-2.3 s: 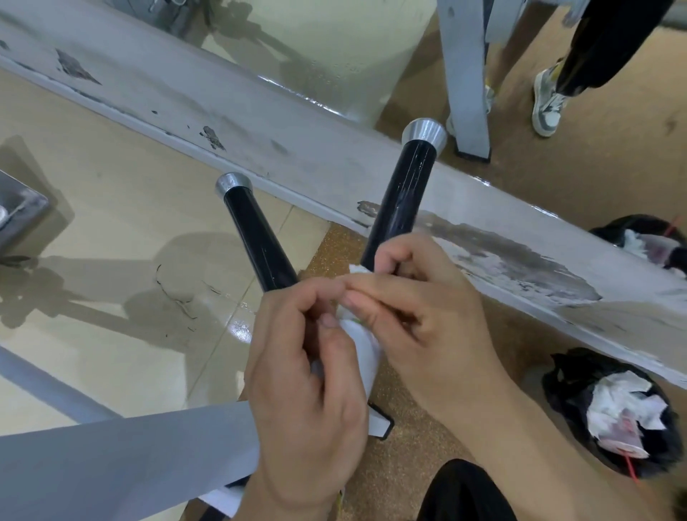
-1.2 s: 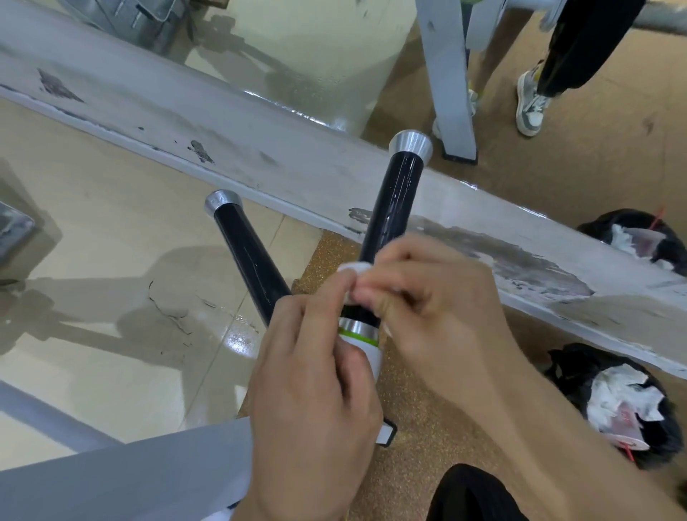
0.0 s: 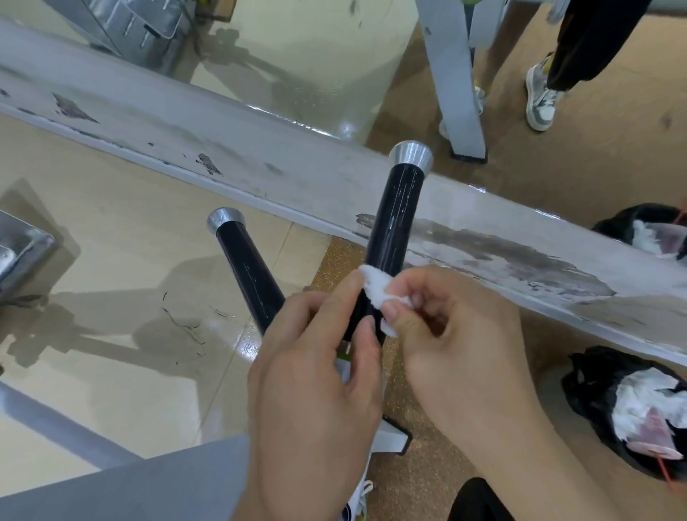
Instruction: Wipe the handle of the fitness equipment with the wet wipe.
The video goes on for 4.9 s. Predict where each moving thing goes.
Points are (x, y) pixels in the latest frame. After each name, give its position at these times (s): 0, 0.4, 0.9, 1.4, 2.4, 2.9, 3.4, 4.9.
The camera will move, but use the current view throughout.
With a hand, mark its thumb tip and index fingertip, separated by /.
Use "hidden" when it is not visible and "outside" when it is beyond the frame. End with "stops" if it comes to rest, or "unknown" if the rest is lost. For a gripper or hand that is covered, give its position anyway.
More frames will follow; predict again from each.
white wet wipe: (382, 290) (393, 272) (389, 216) (392, 242) (380, 210) (387, 210) (392, 185) (429, 205)
left hand: (377, 319)/(376, 264) (378, 318)/(378, 237) (377, 302)/(388, 261) (391, 291)/(392, 256) (404, 264)/(391, 248) (394, 245)/(388, 246) (385, 196)/(401, 160) (411, 278)/(420, 247)
right hand: (380, 297)/(377, 301) (387, 275)/(365, 250) (396, 218)/(387, 209) (385, 239)/(378, 242) (412, 168)/(412, 182) (406, 179)/(410, 197) (401, 164)/(401, 182) (422, 214)/(433, 206)

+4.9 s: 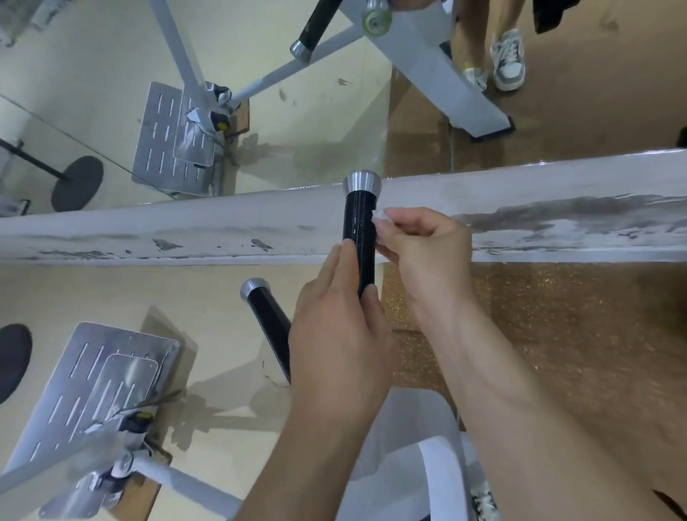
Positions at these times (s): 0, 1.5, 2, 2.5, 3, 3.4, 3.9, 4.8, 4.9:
white wet wipe: (379, 217) (373, 330) (378, 320) (366, 374) (382, 326) (307, 366) (319, 349) (329, 317) (332, 300)
left hand: (366, 287)/(371, 257) (328, 311)/(367, 253) (326, 311)/(348, 245) (318, 303)/(347, 250) (333, 352)/(353, 328) (329, 358)/(323, 334) (308, 325)/(314, 347) (333, 308)/(334, 317) (332, 289)/(335, 291)
right hand: (378, 226)/(381, 216) (371, 338)/(361, 325) (377, 322)/(368, 314) (366, 371)/(356, 371) (380, 304)/(388, 314) (368, 351)/(343, 341) (368, 345)/(344, 336) (354, 309)/(330, 264) (354, 306)/(329, 262)

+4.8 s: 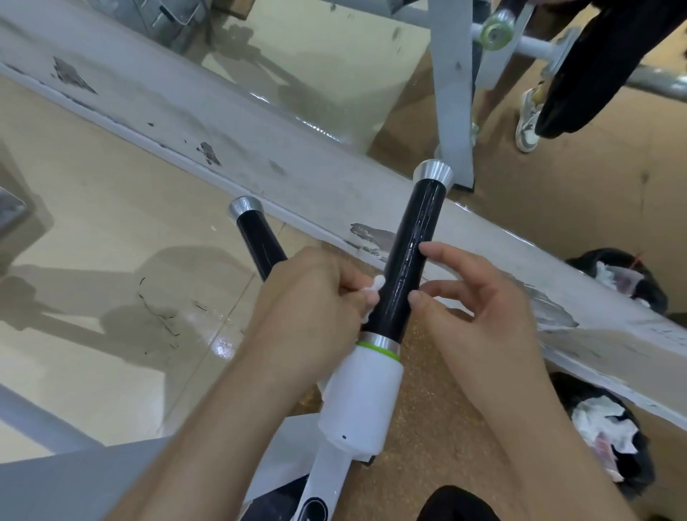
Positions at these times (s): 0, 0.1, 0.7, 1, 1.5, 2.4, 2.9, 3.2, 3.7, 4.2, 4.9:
white wet wipe: (375, 288) (382, 273) (389, 248) (387, 250) (403, 207) (415, 169) (437, 186) (412, 213) (340, 291) (274, 330) (297, 346)
left hand: (380, 281)/(383, 291) (385, 263)/(391, 267) (394, 242)/(403, 247) (397, 241)/(412, 235) (402, 207)/(406, 193) (414, 177)/(417, 170) (434, 180)/(449, 172) (417, 211)/(450, 211) (344, 328)/(336, 268) (256, 320)/(265, 327) (318, 348)/(309, 348)
right hand: (409, 293)/(414, 242) (409, 291)/(415, 239) (397, 250)/(436, 179) (402, 257)/(438, 174) (395, 257)/(437, 165) (397, 254)/(440, 161) (416, 241)/(447, 168) (427, 235)/(447, 169) (361, 265)/(352, 260) (294, 359)/(296, 285) (296, 330)/(292, 331)

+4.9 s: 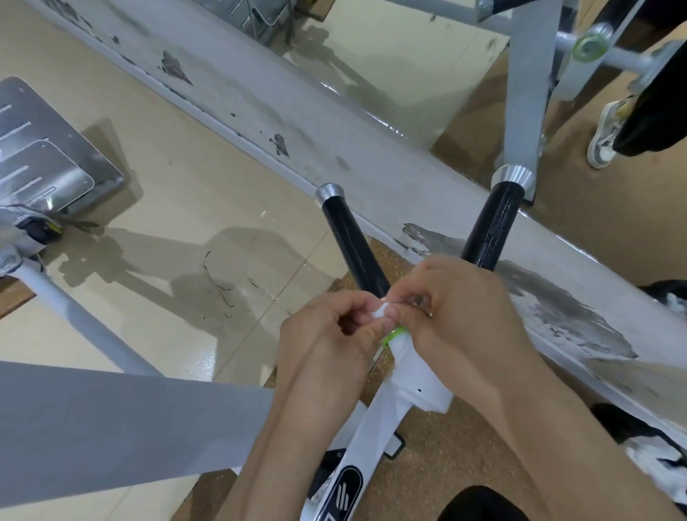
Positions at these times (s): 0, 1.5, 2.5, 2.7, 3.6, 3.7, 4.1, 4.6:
white wet wipe: (382, 310) (355, 258) (328, 228) (337, 235) (338, 197) (329, 189) (316, 193) (328, 183)
left hand: (399, 315)/(394, 313) (361, 284)/(357, 257) (351, 255)/(346, 234) (352, 235)/(347, 215) (339, 189)/(334, 194) (324, 178)/(321, 184) (315, 188)/(314, 191) (323, 177)/(329, 176)
right hand: (383, 297)/(378, 298) (352, 247)/(346, 250) (346, 223)/(336, 227) (344, 230)/(339, 232) (353, 194)/(334, 188) (351, 193)/(331, 184) (348, 197)/(330, 182) (355, 204)/(338, 187)

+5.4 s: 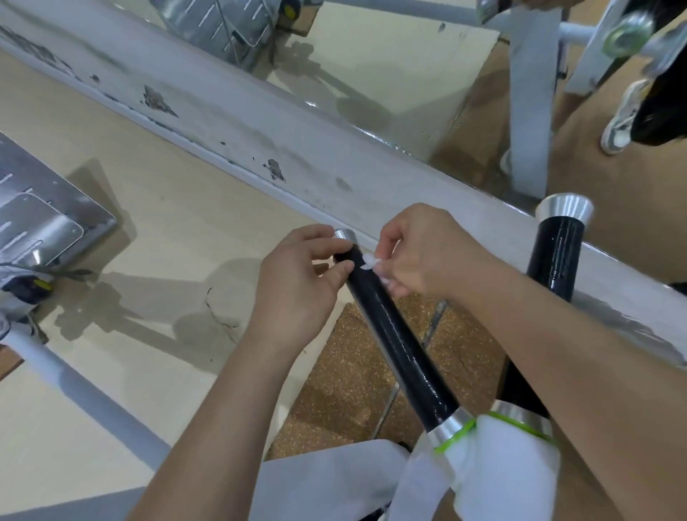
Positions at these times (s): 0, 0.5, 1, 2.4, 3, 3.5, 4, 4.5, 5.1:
white wet wipe: (372, 265) (380, 275) (382, 277) (446, 393) (429, 432) (413, 432) (383, 371) (373, 333) (355, 292)
left hand: (350, 261)/(356, 236) (359, 274)/(358, 241) (382, 295)/(361, 244) (434, 392)/(436, 352) (433, 440)/(431, 430) (422, 436)/(413, 433) (399, 374)/(391, 379) (372, 332)/(366, 337) (355, 299)/(351, 305)
right hand: (375, 271)/(376, 269) (388, 280)/(382, 273) (394, 280)/(385, 276) (441, 383)/(435, 386) (498, 463)/(443, 411) (485, 461)/(433, 390) (410, 377)/(404, 352) (409, 369)/(401, 343) (389, 333)/(398, 343)

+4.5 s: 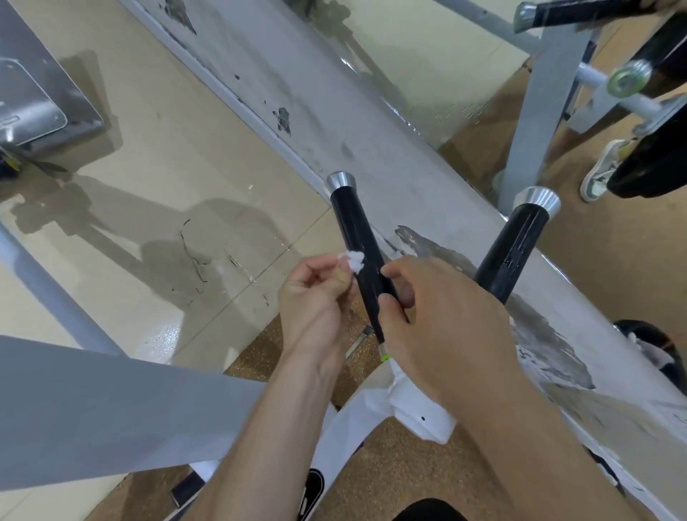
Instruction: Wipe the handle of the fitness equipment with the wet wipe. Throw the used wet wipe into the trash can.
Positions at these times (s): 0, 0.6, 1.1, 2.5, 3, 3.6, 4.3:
white wet wipe: (353, 261) (344, 228) (331, 183) (322, 190) outside hidden outside
left hand: (352, 263)/(347, 261) (343, 236)/(339, 236) (327, 187)/(320, 184) (324, 215)/(323, 199) outside unknown
right hand: (380, 286)/(377, 269) (370, 256)/(376, 266) (369, 251)/(360, 232) (402, 229)/(385, 225) outside unknown

